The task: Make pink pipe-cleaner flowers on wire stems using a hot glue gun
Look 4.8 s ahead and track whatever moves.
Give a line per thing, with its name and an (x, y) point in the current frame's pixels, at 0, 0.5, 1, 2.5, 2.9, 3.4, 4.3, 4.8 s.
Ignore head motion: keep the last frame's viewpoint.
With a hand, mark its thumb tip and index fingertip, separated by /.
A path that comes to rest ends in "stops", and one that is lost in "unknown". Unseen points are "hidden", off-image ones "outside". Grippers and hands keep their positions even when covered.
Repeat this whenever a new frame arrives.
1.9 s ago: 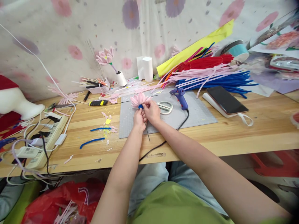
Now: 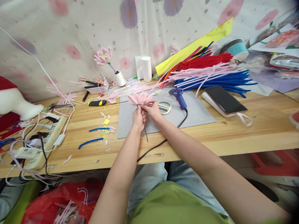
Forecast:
pink pipe-cleaner flower with blue base and wire stem: (140, 101) (140, 101) (139, 101) (141, 103) (137, 102) (128, 97) (126, 107) (133, 114)
left hand: (140, 103)/(143, 110) (140, 103)/(143, 110) (139, 104)/(143, 110) (142, 105)/(145, 106) (137, 104)/(138, 107) (127, 102)/(126, 105) (122, 109)/(119, 107) (131, 113)/(129, 110)
right hand: (141, 105)/(149, 102) (140, 105)/(149, 103) (140, 105)/(148, 102) (142, 105)/(152, 102) (144, 100)/(150, 101) (155, 92)/(159, 97) (151, 99)/(154, 101) (151, 103)/(152, 103)

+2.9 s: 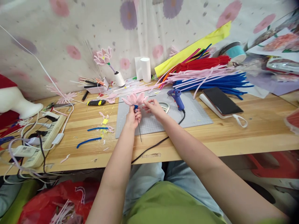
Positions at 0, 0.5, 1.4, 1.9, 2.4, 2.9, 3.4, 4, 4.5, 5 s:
pink pipe-cleaner flower with blue base and wire stem: (135, 102) (127, 97) (124, 107) (131, 114) (134, 114) (132, 113) (128, 112) (130, 111) (130, 105) (128, 105)
left hand: (135, 104)/(137, 107) (126, 102)/(125, 106) (120, 109)/(117, 107) (129, 113)/(128, 111) (131, 113)/(133, 111) (131, 107)/(132, 110) (109, 85)/(109, 79) (129, 109)/(130, 103) (130, 99)/(128, 97) (107, 104)/(109, 105)
right hand: (142, 101)/(149, 102) (154, 93)/(157, 98) (150, 100)/(153, 102) (149, 103)/(151, 104) (149, 104)/(150, 104) (146, 107)/(148, 105) (146, 107)/(148, 106) (147, 109)/(147, 107) (148, 109)/(148, 107) (149, 108)/(149, 107)

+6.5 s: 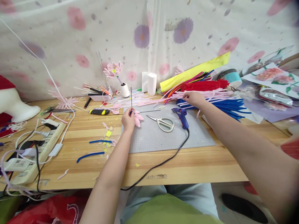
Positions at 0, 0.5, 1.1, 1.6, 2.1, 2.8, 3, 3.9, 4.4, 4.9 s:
blue hot glue gun: (182, 116) (182, 116) (182, 116) (182, 116) (182, 116) (182, 116) (182, 116) (168, 120) (164, 122) (163, 122)
long blue pipe cleaner: hidden hidden hidden (160, 103) (146, 115) (97, 118) (140, 116) (144, 124) stops
left hand: (134, 111)/(134, 109) (131, 112)/(128, 107) (156, 121)/(156, 114) (163, 101)/(164, 100) (129, 98)/(131, 90) (133, 109)/(134, 106) (137, 118)/(139, 117) (144, 128)/(144, 126) stops
right hand: (183, 99)/(183, 99) (179, 93)/(178, 90) (167, 93)/(165, 92) (168, 101)/(163, 98) (183, 104)/(180, 103) (186, 107)/(179, 103) (186, 120)/(180, 114) (162, 125)/(164, 126) (160, 127)/(161, 124) (159, 127)/(160, 124)

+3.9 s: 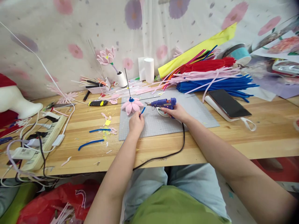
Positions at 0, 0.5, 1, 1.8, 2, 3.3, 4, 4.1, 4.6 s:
blue hot glue gun: (166, 104) (162, 107) (161, 107) (161, 107) (161, 108) (180, 95) (182, 99) stops
long blue pipe cleaner: (142, 112) (142, 113) (143, 113) (143, 112) (143, 112) (144, 112) (146, 130) (148, 133) (162, 131)
left hand: (142, 115)/(142, 114) (142, 115)/(143, 115) (142, 115)/(143, 115) (142, 115)/(143, 115) (142, 115)/(143, 116) (142, 115)/(143, 116) (150, 102)/(148, 102) (150, 102)/(148, 104) (131, 100)/(130, 96)
right hand: (159, 109)/(162, 112) (158, 112)/(159, 110) (157, 112)/(159, 110) (157, 112)/(159, 110) (157, 113)/(158, 110) (174, 99)/(179, 102) (157, 103)/(160, 101) (147, 106)/(150, 104) (147, 108)/(148, 108)

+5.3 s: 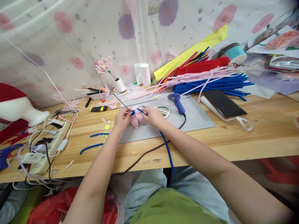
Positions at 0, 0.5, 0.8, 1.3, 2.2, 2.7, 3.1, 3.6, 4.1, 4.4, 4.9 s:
left hand: (131, 112)/(132, 112) (131, 112)/(132, 111) (132, 115)/(134, 110) (131, 116)/(136, 109) (134, 113)/(132, 108) (129, 109)/(124, 105) (133, 113)/(134, 108) (135, 111)/(137, 110) (137, 109)/(134, 110) (136, 109)/(132, 105) (136, 113)/(139, 112)
right hand: (141, 113)/(140, 110) (138, 114)/(137, 113) (137, 115)/(137, 114) (137, 116)/(136, 114) (137, 116)/(139, 118) (139, 116)/(140, 116) stops

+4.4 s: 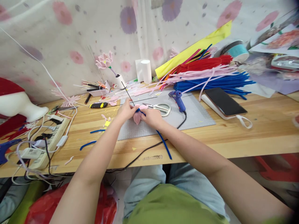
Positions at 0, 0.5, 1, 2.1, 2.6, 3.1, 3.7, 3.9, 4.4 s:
long blue pipe cleaner: (158, 132) (158, 132) (167, 140) (165, 137) (160, 129) (160, 129) (160, 129) (160, 128) (162, 130)
left hand: (137, 106)/(133, 102) (137, 110)/(139, 109) (139, 107)/(137, 109) (138, 114)/(139, 110) stops

